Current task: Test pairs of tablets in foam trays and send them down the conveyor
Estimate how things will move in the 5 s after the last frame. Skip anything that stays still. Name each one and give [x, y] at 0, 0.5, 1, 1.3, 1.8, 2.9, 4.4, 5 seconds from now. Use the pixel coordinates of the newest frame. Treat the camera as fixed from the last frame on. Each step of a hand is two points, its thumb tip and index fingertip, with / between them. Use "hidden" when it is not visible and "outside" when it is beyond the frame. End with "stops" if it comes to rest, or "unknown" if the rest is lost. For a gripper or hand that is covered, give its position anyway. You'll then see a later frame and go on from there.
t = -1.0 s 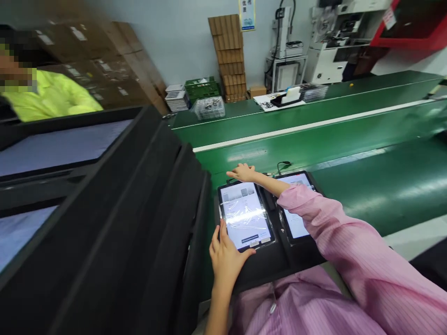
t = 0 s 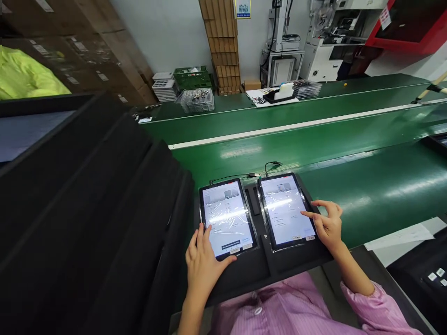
left hand: [228, 251]/[208, 225] [230, 248]/[217, 225] [233, 248]/[225, 226] [237, 252]/[226, 226] [230, 247]/[219, 226] [232, 257]/[219, 227] [214, 255]/[219, 238] [221, 253]/[201, 225]
right hand: [316, 214]/[301, 213] [321, 213]/[305, 210] [322, 213]/[307, 210] [322, 213]/[307, 210] [322, 213]/[308, 211] [314, 221]/[299, 214] [333, 223]/[325, 225] [325, 219]/[319, 219]

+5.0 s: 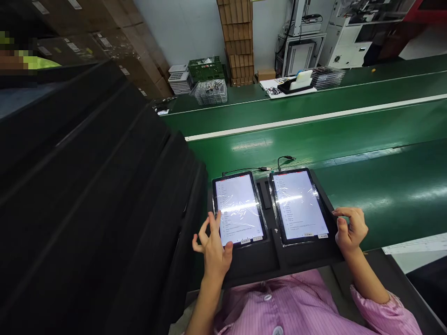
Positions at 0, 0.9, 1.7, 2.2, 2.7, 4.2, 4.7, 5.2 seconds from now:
film-covered tablet: [238, 209] [238, 209] [238, 209] [238, 209] [238, 212] [240, 211] [242, 212] [249, 214]
film-covered tablet: [298, 205] [298, 205] [298, 205] [297, 208] [301, 208] [396, 208] [354, 213] [328, 216]
short black adapter cable: [244, 169] [244, 169] [244, 169] [244, 169] [244, 169] [244, 169] [247, 169] [255, 167]
short black adapter cable: [284, 158] [284, 158] [284, 158] [284, 158] [284, 158] [372, 99] [329, 132] [306, 150]
left hand: [233, 242]/[214, 214] [236, 249]/[239, 238] [221, 231]/[216, 218] [219, 228]/[209, 213] [217, 228]/[209, 213] [216, 175]/[218, 177] [211, 194]/[221, 182] [225, 215]/[252, 206]
right hand: [341, 218]/[333, 217] [312, 225]/[298, 226] [328, 205]/[322, 204] [319, 197]/[316, 205] [317, 187]/[308, 193] [380, 218]/[384, 219] unknown

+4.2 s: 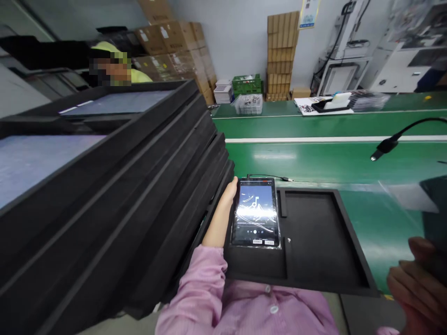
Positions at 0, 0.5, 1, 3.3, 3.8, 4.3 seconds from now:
film-covered tablet: [256, 213] [260, 211] [267, 214] hidden hidden [266, 219]
film-covered tablet: [430, 242] [379, 240] [348, 238] [318, 234] stops
short black adapter cable: [269, 176] [272, 175] [279, 175] [264, 168] hidden hidden
short black adapter cable: [412, 128] [361, 153] [333, 168] hidden hidden hidden
left hand: [241, 175]/[242, 178] [237, 190]/[246, 182] [246, 210]/[270, 210] unknown

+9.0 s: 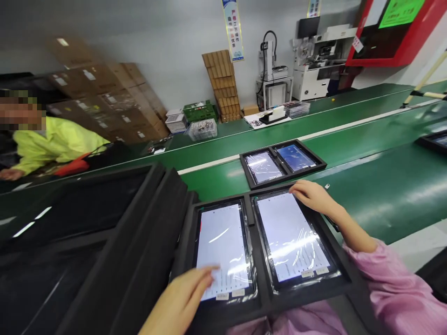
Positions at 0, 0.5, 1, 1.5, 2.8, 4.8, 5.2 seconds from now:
short black adapter cable: hidden hidden hidden hidden [292, 171] [267, 173] [267, 172]
black foam tray: [256, 251] [259, 248] [254, 242] stops
film-covered tablet: [223, 251] [222, 254] [221, 261] [219, 258] [216, 230] stops
film-covered tablet: [292, 236] [295, 232] [297, 233] [291, 217] [289, 219] [290, 223] [290, 224]
left hand: [209, 265]/[216, 261] [225, 212]/[220, 207] [223, 211]/[219, 208] [216, 189]/[217, 205] [284, 276]/[272, 232] [274, 268]/[269, 230] [274, 269]/[269, 230]
right hand: [297, 190]/[293, 193] [279, 191]/[282, 196] [275, 190]/[283, 191] [294, 175]/[297, 172] [285, 168]/[290, 169] [257, 182]/[262, 179] [259, 182]/[262, 178]

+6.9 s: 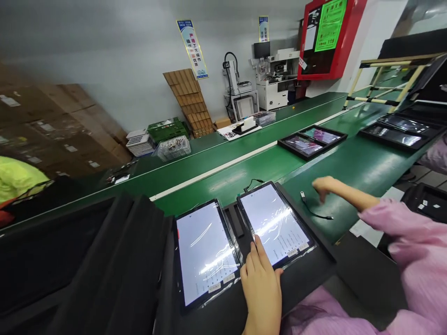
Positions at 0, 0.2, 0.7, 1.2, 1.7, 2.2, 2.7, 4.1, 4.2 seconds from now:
short black adapter cable: [314, 211] [316, 210] [214, 196] [190, 207] [190, 207] [190, 206] [190, 208] [198, 197] [198, 197]
left hand: [268, 266]/[256, 235] [270, 270]/[254, 239] [199, 299]/[167, 290] [198, 301]/[168, 292] [199, 299]/[168, 293] [197, 300]/[171, 291] [200, 300]/[178, 286] [190, 299]/[158, 296] [192, 297]/[157, 301]
right hand: [300, 196]/[310, 189] [328, 224]/[327, 216] [201, 201]/[212, 197] [182, 215]/[190, 211] [180, 211]/[186, 212] [182, 212]/[188, 213] [179, 220]/[191, 217] [296, 213]/[286, 205] [298, 212]/[287, 203]

